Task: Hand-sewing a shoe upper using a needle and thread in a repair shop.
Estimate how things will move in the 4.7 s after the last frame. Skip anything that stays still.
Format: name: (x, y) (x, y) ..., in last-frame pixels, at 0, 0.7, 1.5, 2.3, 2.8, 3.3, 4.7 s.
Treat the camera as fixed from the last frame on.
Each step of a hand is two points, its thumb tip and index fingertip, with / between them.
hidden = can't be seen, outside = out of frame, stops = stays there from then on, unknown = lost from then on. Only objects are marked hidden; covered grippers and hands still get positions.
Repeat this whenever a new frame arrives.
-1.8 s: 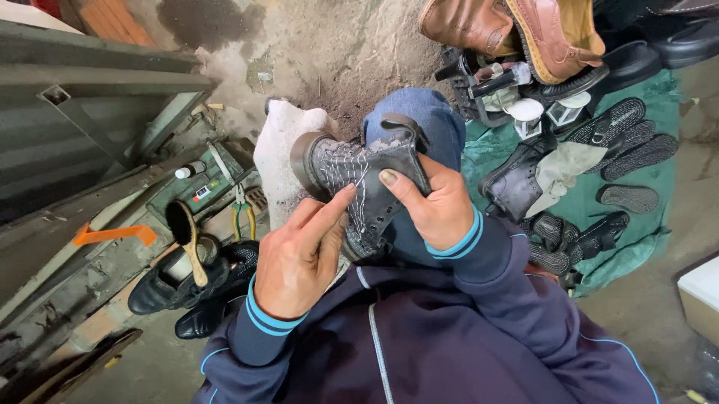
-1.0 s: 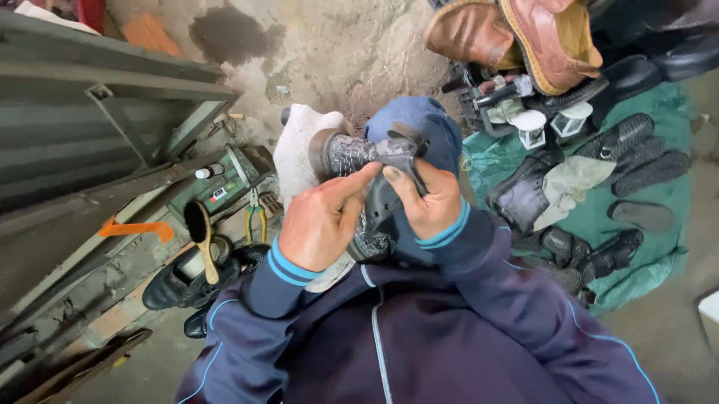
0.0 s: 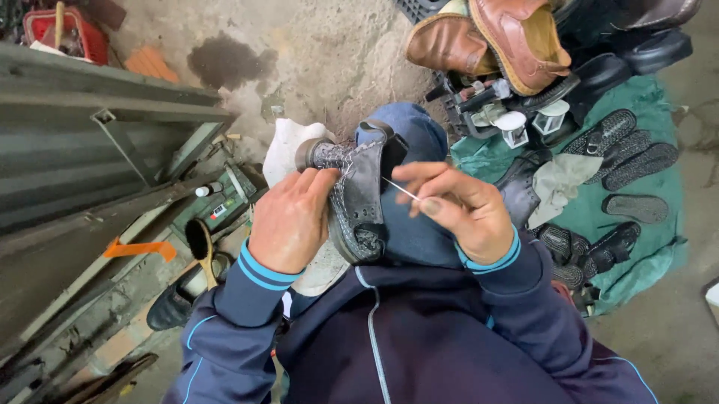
black leather boot with white stitching: (354, 189) (352, 185) (357, 183) (352, 179) (358, 177) (353, 174) (355, 171)
sewing awl with dark handle: hidden hidden hidden (307, 205) (325, 182) (313, 199) (306, 205)
white sewing thread: (402, 190) hidden hidden (407, 170) (351, 150) (342, 159) (415, 163)
left hand: (321, 191)/(337, 179) (331, 176)/(334, 182) (334, 183)/(325, 193) (301, 216)/(313, 210) (346, 163)/(343, 160) (334, 177)/(336, 195) (333, 196)/(337, 200)
right hand: (424, 201)/(416, 205) (379, 179)/(367, 168) (352, 161)/(364, 159) (428, 173)/(422, 174) (364, 148)/(365, 143) (356, 133)/(362, 153) (452, 175)/(455, 179)

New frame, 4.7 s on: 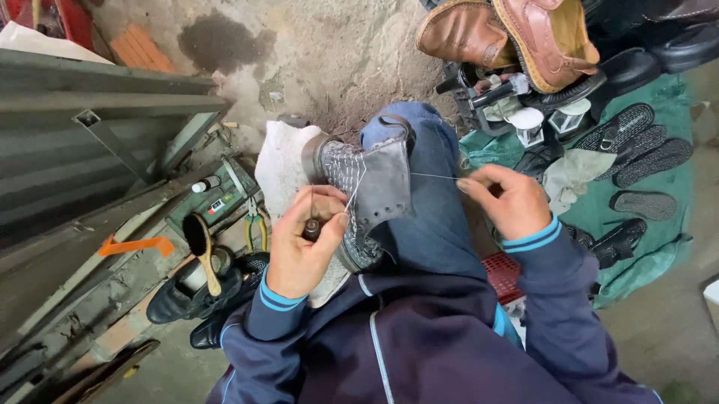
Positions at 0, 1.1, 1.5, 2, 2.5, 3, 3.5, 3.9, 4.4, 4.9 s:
sewing awl with dark handle: (311, 222) (314, 232) (351, 197) (360, 185) (355, 185) (350, 185) (345, 185) stops
white sewing thread: (429, 175) (438, 174) (438, 174) (438, 174) (438, 174) (438, 174) (457, 155) (428, 207) (358, 169) (451, 176)
left hand: (340, 212)/(345, 217) (325, 227)/(328, 204) (334, 229)/(348, 199) (342, 215)/(358, 188) (339, 212)/(361, 181) (342, 201)/(366, 175) (327, 195)/(339, 187) (349, 182)/(349, 185) (354, 180)/(347, 183) (361, 178)/(328, 200)
right hand: (466, 183)/(468, 187) (402, 173)/(384, 165) (373, 187)/(376, 173) (374, 185)/(378, 164) (375, 176)/(377, 185) (374, 181)/(370, 177) (397, 173)/(391, 175) (442, 211)/(431, 217) (390, 186)/(384, 182) (400, 172)/(374, 166)

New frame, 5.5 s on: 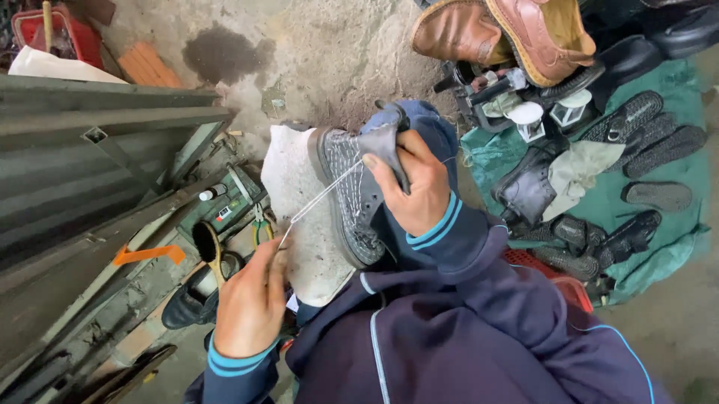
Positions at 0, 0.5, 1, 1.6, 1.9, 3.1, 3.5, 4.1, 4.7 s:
sewing awl with dark handle: (281, 241) (319, 207) (337, 204) (327, 221) (313, 211) (321, 195) (325, 210) (341, 211) (343, 211)
white sewing thread: (326, 192) (435, 182) (352, 170) (346, 195) (344, 181) (434, 172) (361, 183) (368, 175) (443, 169)
left hand: (278, 260)/(284, 242) (318, 217)/(328, 208) (356, 189)/(353, 182) (341, 218)/(326, 248) (327, 194)/(319, 210) (348, 182)/(350, 182) (351, 195)/(357, 194) (359, 195)/(367, 178) (357, 193)/(364, 160)
right hand: (371, 158)/(372, 151) (469, 193)/(466, 186) (370, 155)/(372, 148) (375, 142)/(397, 179) (382, 162)/(414, 206) (468, 173)/(469, 179) (421, 185)/(405, 173) (439, 205)/(443, 212) (390, 187)/(388, 191)

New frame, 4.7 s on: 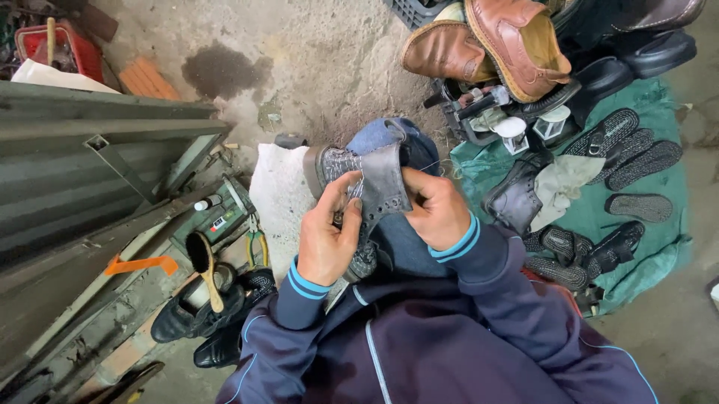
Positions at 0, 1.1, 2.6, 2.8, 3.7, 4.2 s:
sewing awl with dark handle: (339, 215) (303, 244) (357, 203) (357, 200) hidden hidden
left hand: (352, 198)/(358, 167) (310, 229)/(308, 204) (333, 234)/(355, 210) (330, 231)/(355, 207) (347, 225)/(371, 193) (350, 217)/(368, 192)
right hand: (384, 192)/(382, 196) (385, 192)/(388, 202) (379, 201)/(380, 179) (378, 201)/(381, 182) (375, 192)/(372, 190) (374, 201)/(370, 191)

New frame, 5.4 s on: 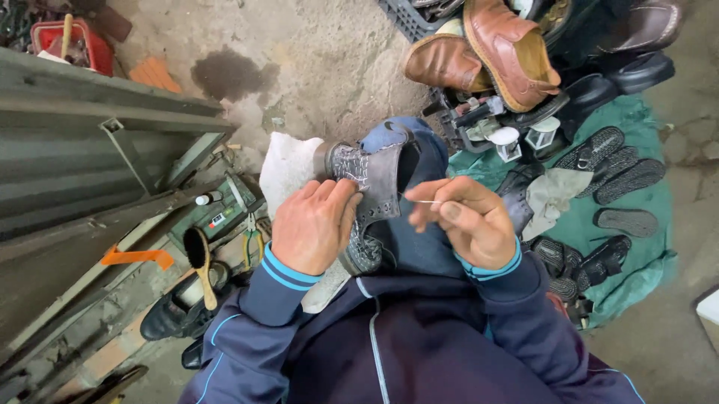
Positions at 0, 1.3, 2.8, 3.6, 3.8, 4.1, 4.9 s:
black leather boot with white stitching: (367, 193) (369, 189) (370, 188) (366, 182) (367, 182) (374, 184) (379, 179)
sewing awl with dark handle: hidden hidden (314, 214) (331, 220) (315, 203) (316, 192) (324, 196)
white sewing thread: (421, 202) (352, 176) (348, 172) (363, 186) (355, 180) (357, 176) (367, 181)
left hand: (351, 197)/(352, 199) (364, 191)/(337, 207) (340, 200)/(331, 181) (358, 203)/(358, 215) (345, 188)/(345, 196) (346, 177)/(344, 187) (353, 169)/(360, 160)
right hand: (445, 208)/(435, 212) (388, 201)/(381, 174) (409, 210)/(414, 177) (380, 159)/(380, 179) (383, 156)/(381, 181) (382, 160)/(386, 191) (386, 163)/(387, 185)

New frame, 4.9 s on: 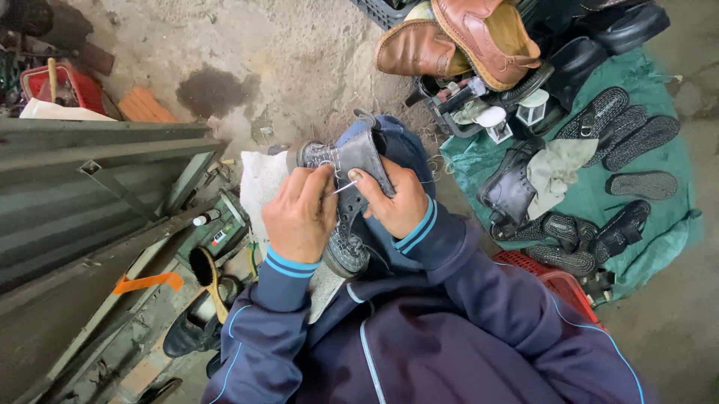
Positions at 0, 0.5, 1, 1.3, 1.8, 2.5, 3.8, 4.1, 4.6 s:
black leather boot with white stitching: (352, 186) (345, 188) (341, 188) (343, 188) (339, 191) (346, 189) (339, 186) (345, 183) (337, 192)
sewing awl with dark handle: (299, 211) (305, 212) (311, 218) (315, 217) (307, 225) (332, 199) hidden hidden (319, 195)
white sewing thread: (344, 187) (410, 183) (342, 183) (345, 183) (342, 191) (347, 189) (347, 189) (357, 185) (374, 179)
left hand: (326, 179)/(332, 169) (324, 197)/(326, 198) (330, 200)/(330, 199) (333, 197)/(335, 198) (328, 212)/(325, 199) (314, 233)/(328, 206) (323, 210)/(345, 188) (336, 213)/(350, 187) (315, 205)/(319, 188)
right hand: (352, 171)/(359, 192) (436, 186)/(428, 184) (371, 198)/(365, 195) (374, 197)/(373, 208) (365, 207)/(360, 206) (373, 196)/(370, 196) (355, 190)/(347, 189) (349, 202)/(347, 186) (405, 181)/(402, 171)

